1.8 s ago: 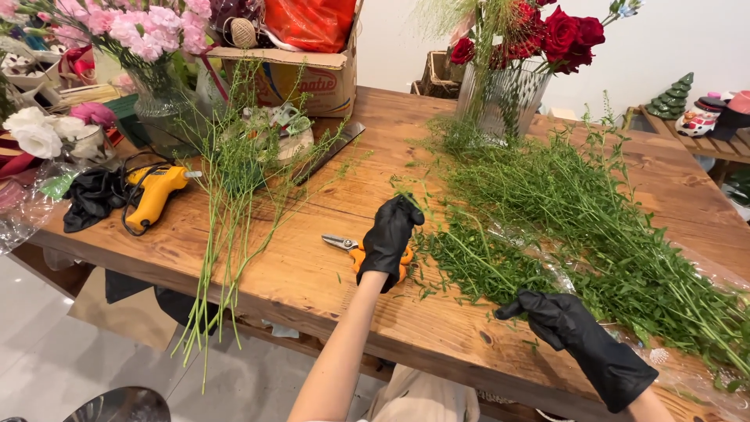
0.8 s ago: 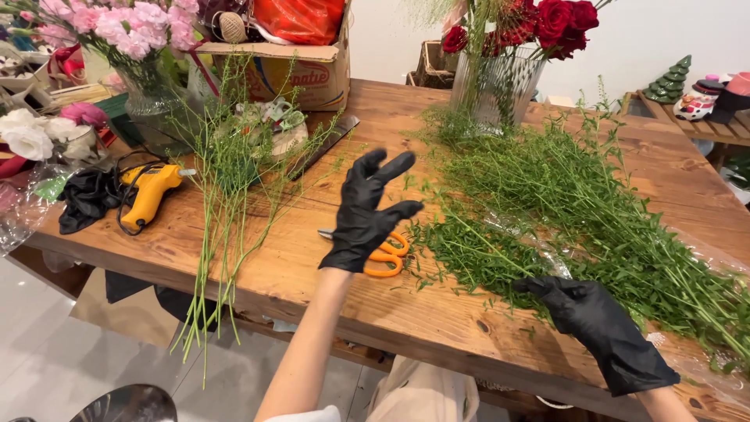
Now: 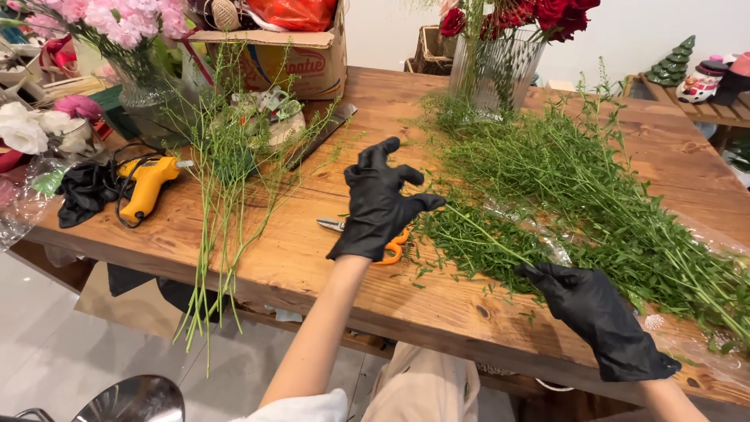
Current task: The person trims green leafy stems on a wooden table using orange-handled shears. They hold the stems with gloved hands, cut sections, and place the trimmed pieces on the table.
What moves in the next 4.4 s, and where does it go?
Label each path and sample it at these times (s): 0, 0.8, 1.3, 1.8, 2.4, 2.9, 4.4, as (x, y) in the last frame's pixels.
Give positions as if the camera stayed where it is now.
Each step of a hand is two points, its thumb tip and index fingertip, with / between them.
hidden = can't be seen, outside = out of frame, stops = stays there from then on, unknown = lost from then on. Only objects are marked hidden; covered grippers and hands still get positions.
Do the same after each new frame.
thin green stem with sparse leaves: (483, 234) (486, 235) (476, 239) (474, 240) (479, 238) (503, 210) (219, 236)
left hand: (438, 202)/(420, 185) (408, 193)/(399, 172) (377, 174)/(376, 171) (389, 190)/(387, 193) (396, 176)/(407, 180) (415, 222)/(431, 220) (298, 250)/(275, 222)
right hand: (532, 276)/(524, 266) (533, 276)/(522, 274) (534, 285)/(525, 268) (541, 286)/(527, 271) (544, 281)/(532, 265) (554, 266)/(534, 271) (540, 305)/(526, 283)

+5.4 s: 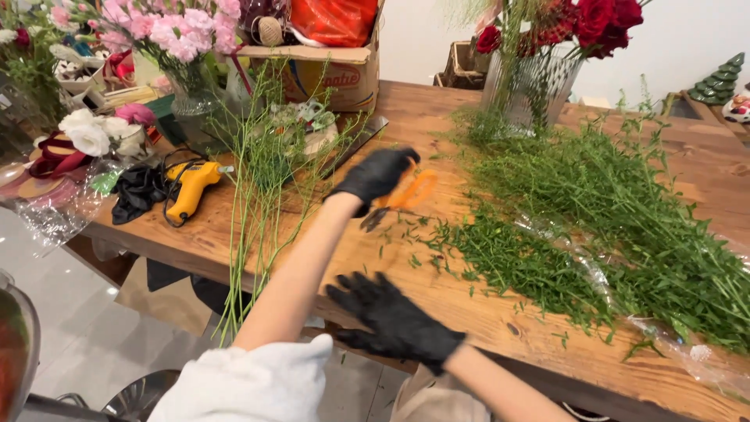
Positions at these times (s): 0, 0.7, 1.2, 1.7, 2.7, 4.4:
orange-handled shears: (398, 199) (394, 153) (376, 227) (382, 236) stops
long leafy green stem: hidden hidden hidden (739, 273) outside outside
left hand: (411, 156)/(411, 166) (328, 134)/(334, 117) (324, 226)/(320, 214) (335, 235)/(325, 221) (344, 236)/(335, 224) unknown
right hand: (342, 336)/(333, 288) (371, 227)/(384, 198) (537, 220)/(529, 203) outside outside outside

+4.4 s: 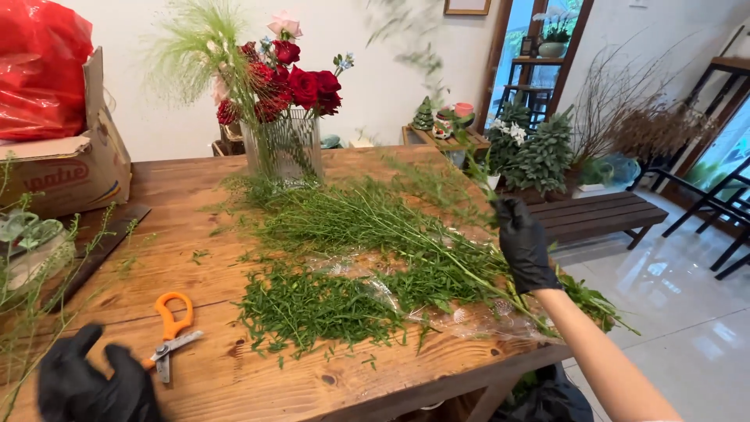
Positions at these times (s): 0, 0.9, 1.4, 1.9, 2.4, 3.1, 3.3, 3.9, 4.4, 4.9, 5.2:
long leafy green stem: (475, 170) (270, 234) (243, 251) (258, 250) (257, 256) (179, 230) (229, 226) (297, 250) (287, 234) (295, 304) (296, 322)
right hand: (505, 209)/(502, 206) (378, 280)/(368, 261) (239, 251)/(250, 271) (265, 269)/(256, 251) (332, 279)/(332, 274) (391, 201)/(383, 192) (314, 243)/(293, 223) (333, 272)/(332, 276) (318, 278)/(320, 276) (366, 326)/(366, 339) (341, 344)/(339, 328)

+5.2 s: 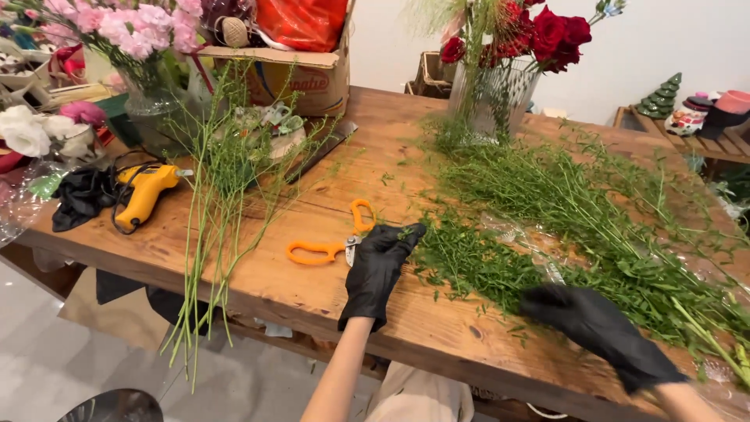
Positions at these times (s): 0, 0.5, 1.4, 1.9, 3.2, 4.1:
long leafy green stem: (480, 270) (455, 276) (430, 266) (429, 257) (440, 271) (445, 267)
left hand: (411, 237)/(405, 245) (407, 230)/(405, 228) (404, 187)/(393, 193) (403, 190)/(399, 188) (432, 175)/(411, 171) (416, 169)/(416, 175)
right hand: (521, 309)/(516, 294) (409, 247)/(405, 244) (437, 283)/(436, 275) (392, 201)/(394, 193) (429, 220)/(434, 203) (430, 215)/(436, 192)

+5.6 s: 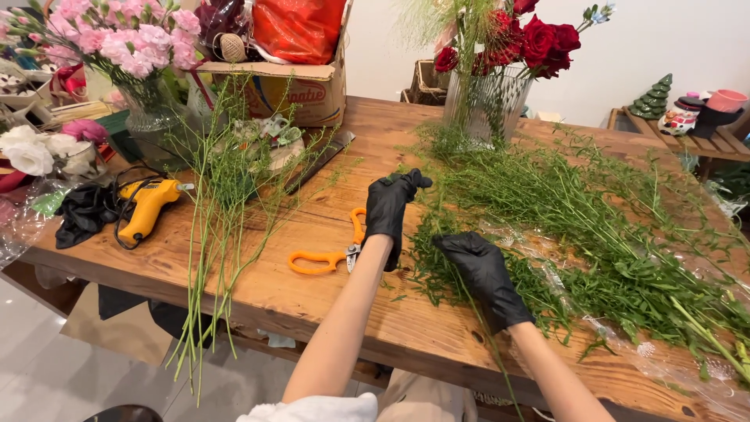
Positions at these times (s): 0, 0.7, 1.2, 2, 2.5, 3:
long leafy green stem: (462, 281) (446, 277) (452, 279) (445, 280) stops
left hand: (415, 196)/(409, 195) (442, 214)/(429, 209) (428, 185)/(432, 190) (411, 171)/(422, 181) (424, 179)/(418, 186) (420, 174)/(409, 173)
right hand: (439, 254)/(439, 241) (422, 261)/(418, 250) (440, 230)/(446, 212) (420, 230)/(442, 211) (411, 239)/(412, 227) (441, 183)/(436, 182)

